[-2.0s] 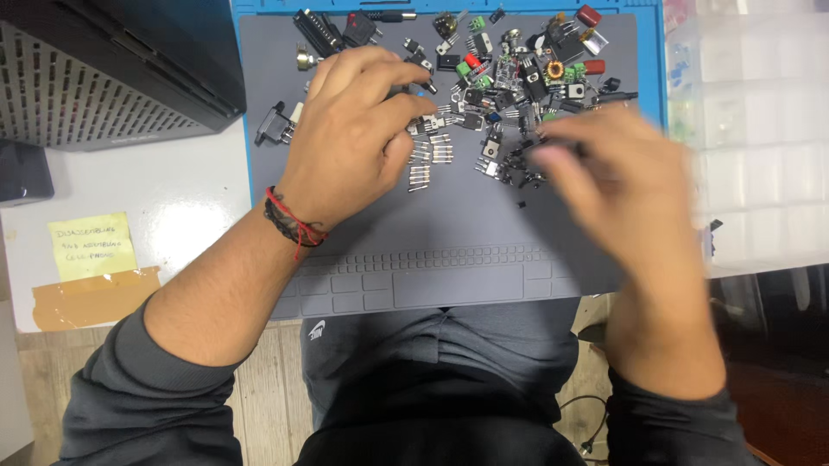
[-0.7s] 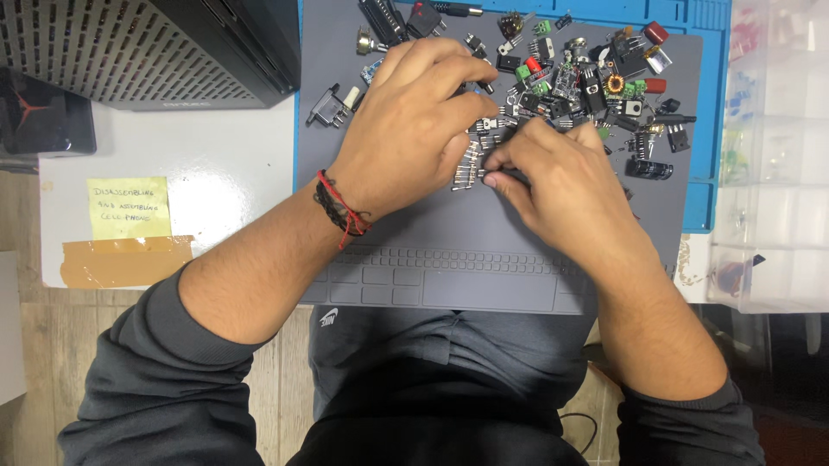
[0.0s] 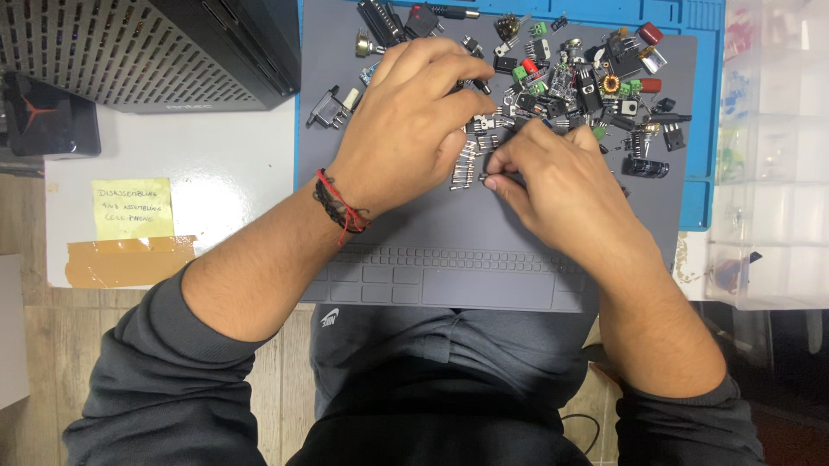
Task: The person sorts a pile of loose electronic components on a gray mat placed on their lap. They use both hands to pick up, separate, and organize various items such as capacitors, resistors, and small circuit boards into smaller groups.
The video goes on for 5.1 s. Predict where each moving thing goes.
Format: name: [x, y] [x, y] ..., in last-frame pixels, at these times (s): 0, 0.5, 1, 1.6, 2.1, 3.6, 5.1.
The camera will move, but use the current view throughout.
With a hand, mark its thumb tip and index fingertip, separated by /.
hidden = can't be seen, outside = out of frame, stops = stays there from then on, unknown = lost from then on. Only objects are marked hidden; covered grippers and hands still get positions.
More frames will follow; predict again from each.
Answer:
small glass fuse: [490, 149] [490, 149] [490, 149] [490, 149] hidden [493, 167] [511, 139]
left hand: [445, 122]/[486, 108] [442, 122]/[487, 107] [443, 123]/[487, 110] [442, 117]/[488, 109] [444, 124]/[487, 107] [449, 126]/[483, 111] [517, 145]/[534, 111]

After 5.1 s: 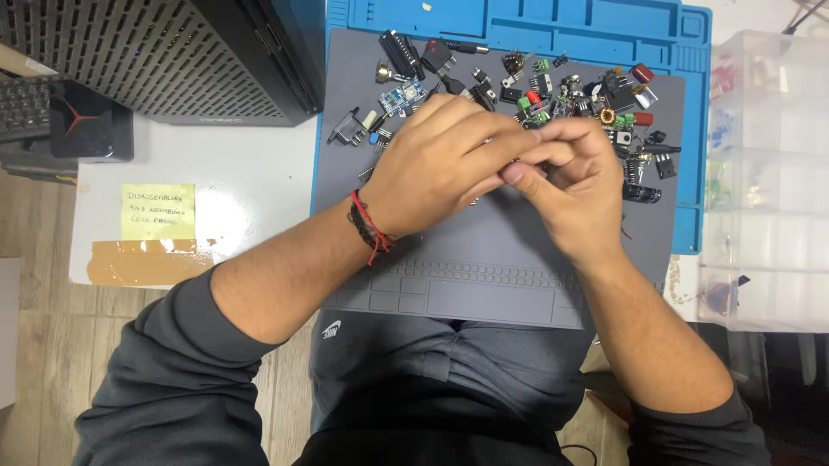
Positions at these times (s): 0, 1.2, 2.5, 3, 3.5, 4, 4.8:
small glass fuse: [516, 160] [528, 163] [820, 182] hidden hidden hidden hidden
left hand: [522, 167]/[537, 136] [520, 158]/[528, 150] [369, 63]/[437, 22] [339, 69]/[426, 24] [381, 75]/[453, 50] [411, 76]/[466, 68] [432, 74]/[475, 74]
right hand: [508, 167]/[536, 139] [513, 165]/[545, 117] [820, 186]/[828, 164] [772, 151]/[787, 124] [493, 170]/[498, 165] [496, 173]/[503, 165] [499, 180]/[507, 171]

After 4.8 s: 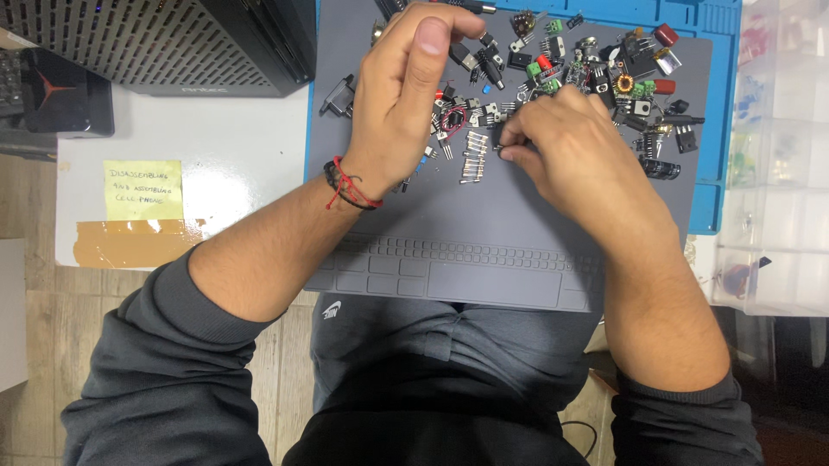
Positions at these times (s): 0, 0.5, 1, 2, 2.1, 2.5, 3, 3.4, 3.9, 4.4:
small glass fuse: [501, 148] [556, 102] outside hidden hidden hidden hidden hidden hidden hidden
small glass fuse: hidden hidden hidden hidden hidden hidden hidden [469, 154] [483, 157] [489, 153]
left hand: [429, 30]/[479, 33] [444, 39]/[482, 34] [462, 48]/[490, 40] [463, 48]/[479, 14] [467, 58]/[483, 20] [457, 84]/[495, 43] [458, 95]/[483, 73] [471, 175]/[465, 135] [488, 180]/[477, 143] [479, 153]/[471, 144]
right hand: [505, 156]/[514, 145] [559, 102]/[557, 96] outside unknown

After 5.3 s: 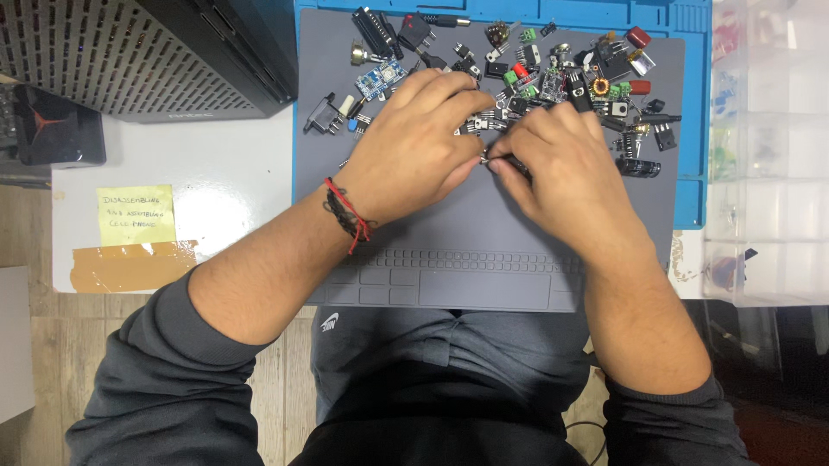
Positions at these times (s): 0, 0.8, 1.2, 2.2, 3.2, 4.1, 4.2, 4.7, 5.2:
small glass fuse: [483, 154] [484, 110] [491, 115] [514, 181] hidden hidden hidden hidden hidden
left hand: [479, 157]/[462, 155] [478, 111]/[472, 107] [483, 115]/[477, 114] [506, 185]/[514, 176] [492, 136]/[499, 107] [453, 153]/[421, 166] [447, 140]/[416, 169] [458, 152]/[428, 163] [433, 115]/[427, 114]
right hand: [491, 165]/[499, 156] [539, 168]/[492, 158] [587, 181]/[561, 187] [510, 186]/[523, 179] outside [481, 159]/[488, 144] [483, 158]/[493, 156] [477, 177]/[484, 158] [462, 174]/[460, 169]

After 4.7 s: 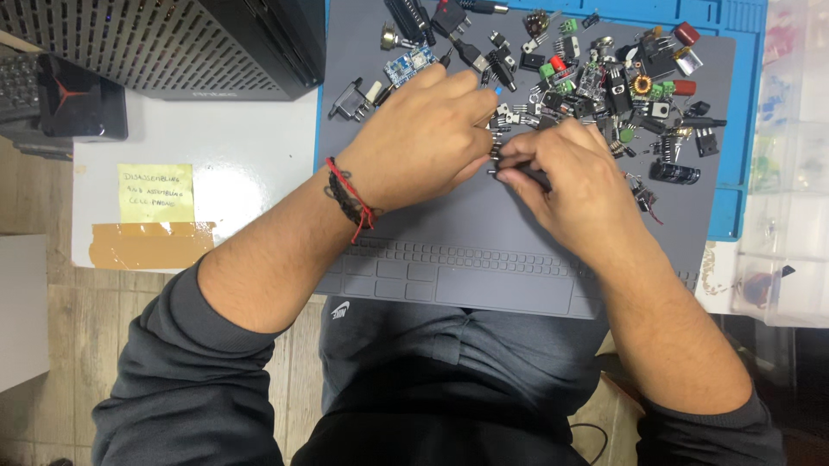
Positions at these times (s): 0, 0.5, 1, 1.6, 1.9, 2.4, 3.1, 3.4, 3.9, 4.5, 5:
small glass fuse: [495, 170] [488, 171] [491, 171] [489, 171] [489, 177] [490, 178] [568, 118] [570, 120] [617, 121] outside outside
left hand: [486, 148]/[455, 157] [466, 108]/[460, 107] [468, 160]/[446, 142] [471, 130]/[444, 140] [469, 110]/[457, 131] [463, 127]/[447, 129] [494, 147]/[471, 153] [492, 144]/[474, 151] [502, 134]/[503, 129] [502, 142]/[488, 135] [500, 146]/[492, 136]
right hand: [504, 175]/[513, 155] [489, 170]/[488, 165] [491, 177]/[488, 161] [493, 179]/[488, 160] [494, 179]/[495, 169] [493, 178]/[494, 170] [576, 111]/[567, 103] [575, 111]/[571, 108] [633, 119]/[630, 113] outside outside

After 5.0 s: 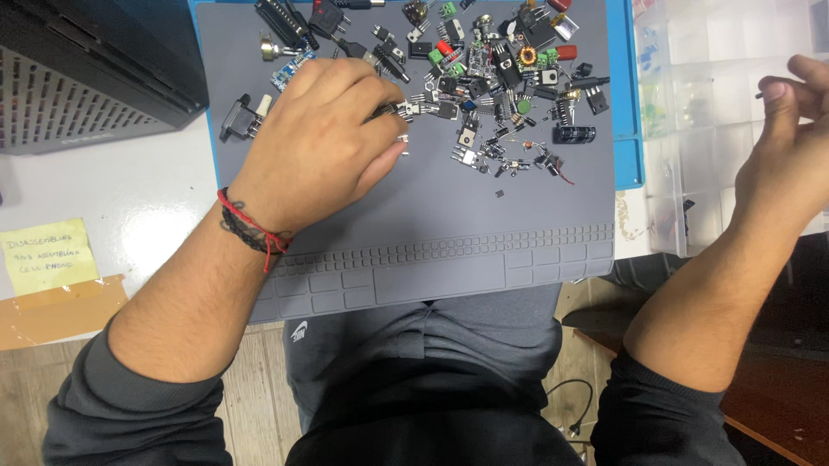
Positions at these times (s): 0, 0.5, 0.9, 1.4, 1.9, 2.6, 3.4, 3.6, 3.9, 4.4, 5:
small glass fuse: hidden hidden [390, 157] [383, 161] [384, 168] [405, 140] [632, 56] [759, 87] hidden hidden hidden
left hand: [400, 141]/[388, 133] [400, 144]/[385, 126] [400, 110]/[363, 104] [352, 109]/[360, 100] [356, 116]/[364, 102] [354, 122]/[371, 98] [405, 138]/[385, 124] [405, 127]/[384, 111] [340, 88]/[364, 53] [346, 73]/[325, 1] [120, 60]/outside
right hand: [782, 88]/[794, 66] [812, 93]/[771, 82] [505, 56]/outside [395, 161]/[395, 156] [397, 166]/[394, 155] [416, 143]/[414, 138] [644, 67]/[643, 39] [769, 95]/[778, 78] [774, 92]/[762, 81] [410, 152]/[413, 136] [393, 157]/[382, 153]

